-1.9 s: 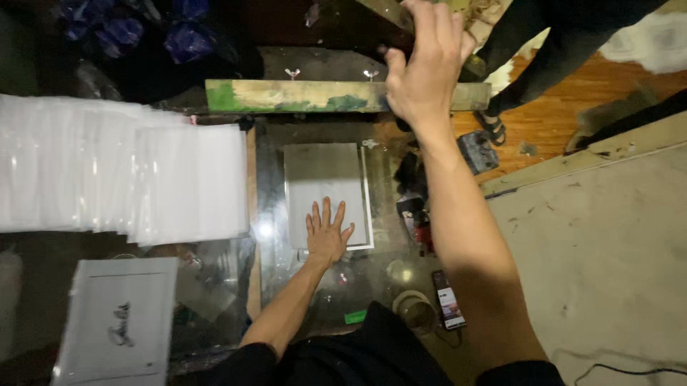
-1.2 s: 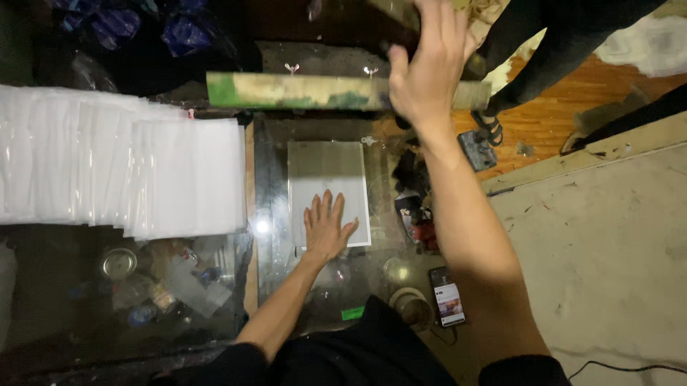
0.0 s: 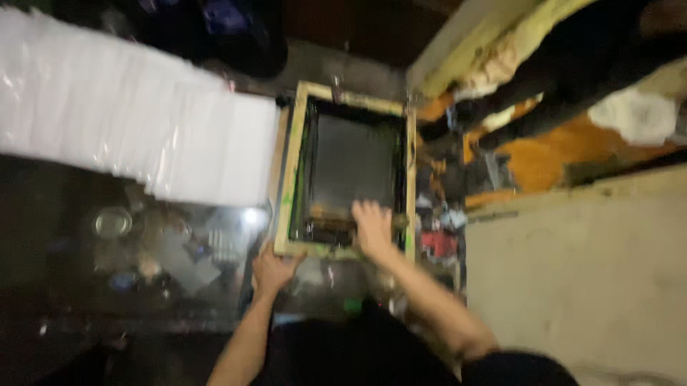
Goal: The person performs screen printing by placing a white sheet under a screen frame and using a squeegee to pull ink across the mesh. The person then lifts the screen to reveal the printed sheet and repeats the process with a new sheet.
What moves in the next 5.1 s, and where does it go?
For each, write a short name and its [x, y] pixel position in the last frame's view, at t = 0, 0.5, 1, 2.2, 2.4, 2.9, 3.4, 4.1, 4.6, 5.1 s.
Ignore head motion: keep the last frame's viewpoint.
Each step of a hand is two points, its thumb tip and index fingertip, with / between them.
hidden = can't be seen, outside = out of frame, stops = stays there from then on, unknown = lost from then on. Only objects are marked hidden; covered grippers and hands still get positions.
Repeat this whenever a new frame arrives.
wooden screen printing frame: [349, 172] [350, 172] [350, 177] [414, 99] [412, 92] [442, 82] [429, 90] [421, 83] [420, 84] [358, 170]
wooden squeegee: [354, 223] [352, 208] [358, 169] [472, 41] [474, 32] [484, 9] [481, 33] [477, 20] [478, 22] [376, 218]
white plastic sheet: hidden hidden hidden [351, 190] [312, 206] [139, 247] [133, 250] hidden hidden hidden
white plastic sheet: hidden hidden hidden hidden hidden hidden [250, 150] [355, 190] [357, 189] hidden
left hand: [306, 253]/[282, 249] [304, 255]/[277, 255] [308, 253]/[285, 256] [307, 220]/[302, 228] [261, 241]/[257, 249] [142, 274]/[109, 284] [280, 175]/[279, 159] [370, 230]/[365, 204] [371, 228]/[366, 204] [306, 247]/[291, 234]
right hand: [369, 225]/[355, 206] [356, 219]/[351, 200] [355, 182]/[353, 161] [458, 69]/[486, 25] [457, 60]/[483, 18] [474, 36]/[503, 0] [470, 56]/[495, 17] [462, 46]/[489, 12] [464, 50]/[492, 12] [387, 223]/[379, 210]

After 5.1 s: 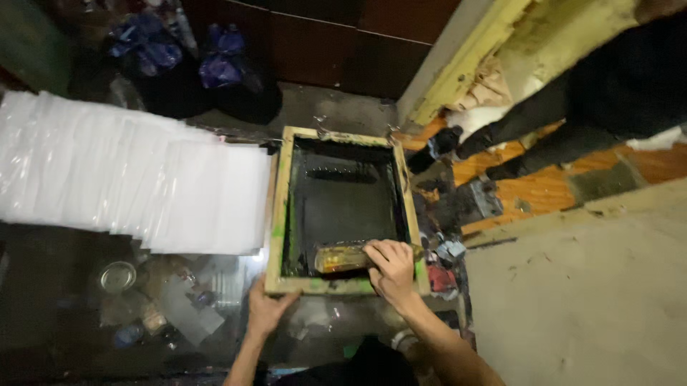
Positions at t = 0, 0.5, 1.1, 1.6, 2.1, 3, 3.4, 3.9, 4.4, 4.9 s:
wooden screen printing frame: [343, 210] [339, 216] [333, 218] [343, 216] [346, 222] [378, 157] [392, 137] [402, 145] [391, 142] [378, 142]
wooden squeegee: [363, 257] [349, 168] [345, 257] [348, 251] [345, 192] [419, 115] [436, 95] [437, 96] [434, 91] [426, 93]
white plastic sheet: hidden hidden hidden hidden hidden [363, 239] [244, 287] [122, 321] stops
white plastic sheet: hidden hidden hidden hidden hidden hidden hidden [226, 201] [249, 203] [340, 227]
left hand: [298, 291]/[284, 278] [301, 297]/[278, 298] [295, 299]/[276, 300] [299, 299]/[276, 303] [298, 300]/[277, 303] [304, 262]/[296, 270] [204, 330]/[203, 335] [203, 262]/[167, 245] [285, 233]/[283, 214] [355, 266]/[355, 245]
right hand: [375, 262]/[365, 249] [348, 170]/[339, 156] [344, 273]/[344, 244] [343, 262]/[346, 240] [337, 209]/[342, 181] [420, 141]/[427, 100] [430, 114]/[444, 78] [430, 112]/[445, 82] [428, 114]/[441, 80] [423, 117]/[439, 81]

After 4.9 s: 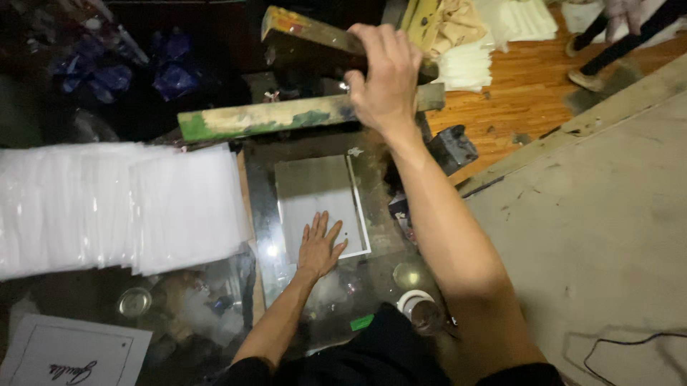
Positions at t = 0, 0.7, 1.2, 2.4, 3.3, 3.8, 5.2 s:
wooden screen printing frame: [311, 115] [309, 109] [311, 157] [313, 196] [316, 195] [297, 171] [291, 123]
wooden squeegee: [346, 49] [341, 46] [352, 152] [337, 227] [320, 200] [301, 185] hidden
white plastic sheet: [318, 208] [319, 209] [319, 240] [319, 240] [319, 240] [319, 240] [329, 219]
left hand: [344, 243]/[341, 222] [347, 242]/[343, 222] [308, 249]/[282, 238] [292, 289]/[269, 295] [295, 283]/[272, 291] [193, 249]/[198, 235] [283, 242]/[281, 260]
right hand: [352, 76]/[354, 32] [347, 71]/[351, 28] [362, 159]/[361, 139] [337, 245]/[331, 217] [321, 212]/[313, 188] [327, 190]/[308, 163] [320, 81]/[313, 66]

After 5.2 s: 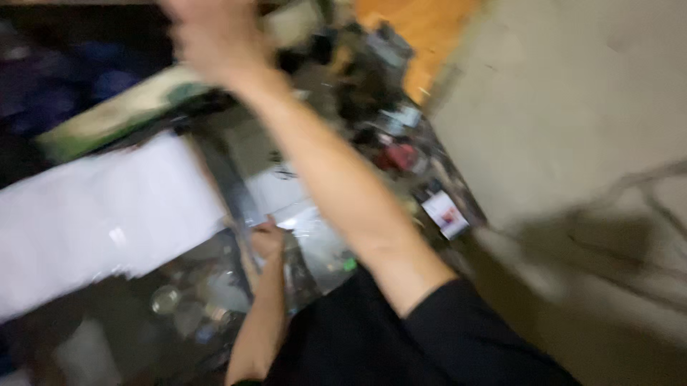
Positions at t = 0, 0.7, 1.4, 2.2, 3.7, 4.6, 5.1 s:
wooden screen printing frame: [177, 91] [212, 53] [184, 57] [183, 71] [279, 160] [276, 151] [266, 152]
wooden squeegee: hidden outside outside outside [267, 113] [270, 135] [299, 194]
white plastic sheet: [281, 180] [141, 330] outside hidden hidden hidden hidden
white plastic sheet: hidden [114, 223] [206, 181] [256, 173] hidden hidden hidden
left hand: [265, 214]/[271, 231] [178, 337]/[159, 358] [288, 196]/[274, 180] [317, 192]/[306, 173] [286, 249]/[271, 252] [280, 252]/[256, 254] [267, 246]/[254, 257]
right hand: [186, 31]/[169, 15] [191, 5]/outside [183, 5]/outside [182, 15]/outside [274, 132]/[260, 110] [278, 145]/[261, 128] [305, 195]/[291, 183]

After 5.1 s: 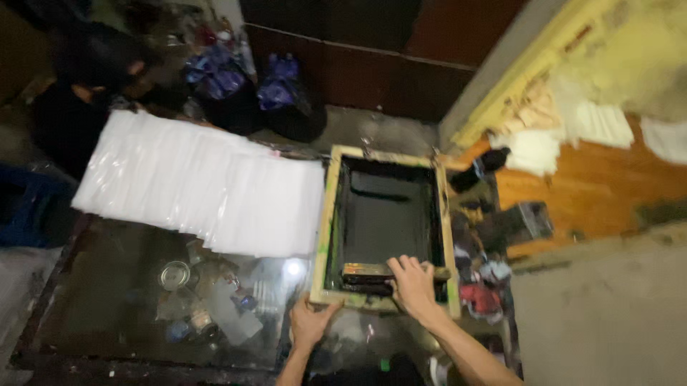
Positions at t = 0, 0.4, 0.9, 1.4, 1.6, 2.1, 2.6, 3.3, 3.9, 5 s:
wooden screen printing frame: [386, 227] [431, 187] [440, 147] [447, 154] [432, 164] [429, 156] [428, 153] [381, 230] stops
wooden squeegee: [393, 277] [462, 160] [474, 94] [482, 105] [469, 116] [472, 107] [472, 105] [394, 222] [385, 278] [388, 184]
white plastic sheet: hidden [391, 247] [319, 264] [208, 297] [208, 297] [208, 297] [208, 297] hidden hidden hidden
white plastic sheet: hidden hidden [279, 202] [283, 206] [286, 211] [374, 241] [378, 245] hidden hidden hidden
left hand: [339, 302]/[320, 304] [346, 244]/[339, 245] [275, 312]/[272, 317] [294, 259]/[272, 237] [326, 233]/[324, 216] [398, 284]/[395, 257] [404, 286]/[398, 259] [335, 307]/[316, 292] [337, 308]/[317, 304] [337, 311]/[310, 305]
right hand: [396, 280]/[393, 264] [472, 185]/[472, 155] [473, 121]/[487, 82] [473, 125]/[491, 96] [472, 140]/[482, 106] [468, 131]/[484, 99] [465, 126]/[481, 92] [406, 225]/[389, 213] [399, 285]/[380, 263] [383, 201]/[383, 177]

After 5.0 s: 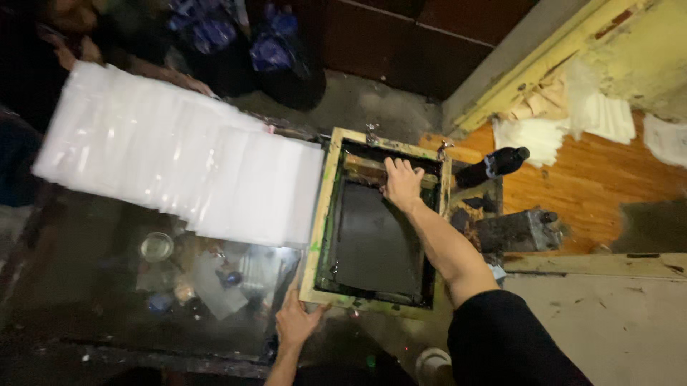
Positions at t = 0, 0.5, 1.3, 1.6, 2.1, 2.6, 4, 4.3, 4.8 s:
wooden screen printing frame: [380, 221] [402, 213] [463, 164] [469, 158] [465, 167] [457, 164] [386, 222] [378, 227] [378, 224]
wooden squeegee: [391, 175] [444, 249] [517, 120] [519, 103] [512, 115] [509, 117] [396, 268] [401, 170] [378, 280]
white plastic sheet: hidden [375, 287] [377, 250] [255, 308] [187, 346] [187, 346] hidden hidden hidden
white plastic sheet: hidden hidden [280, 209] [280, 209] [285, 202] [383, 240] hidden hidden hidden
left hand: [327, 303]/[300, 293] [346, 258]/[331, 248] [329, 269]/[327, 272] [218, 336]/[214, 338] [287, 236]/[268, 208] [390, 274]/[381, 250] [328, 300]/[310, 283] [329, 305]/[312, 301] [328, 301]/[308, 293]
right hand: [384, 192]/[387, 167] [450, 268]/[453, 240] [514, 146]/[535, 105] [514, 131]/[538, 89] [506, 139]/[530, 107] [499, 129]/[529, 104] [409, 269]/[396, 254] [409, 180]/[399, 164] [381, 286]/[374, 265]

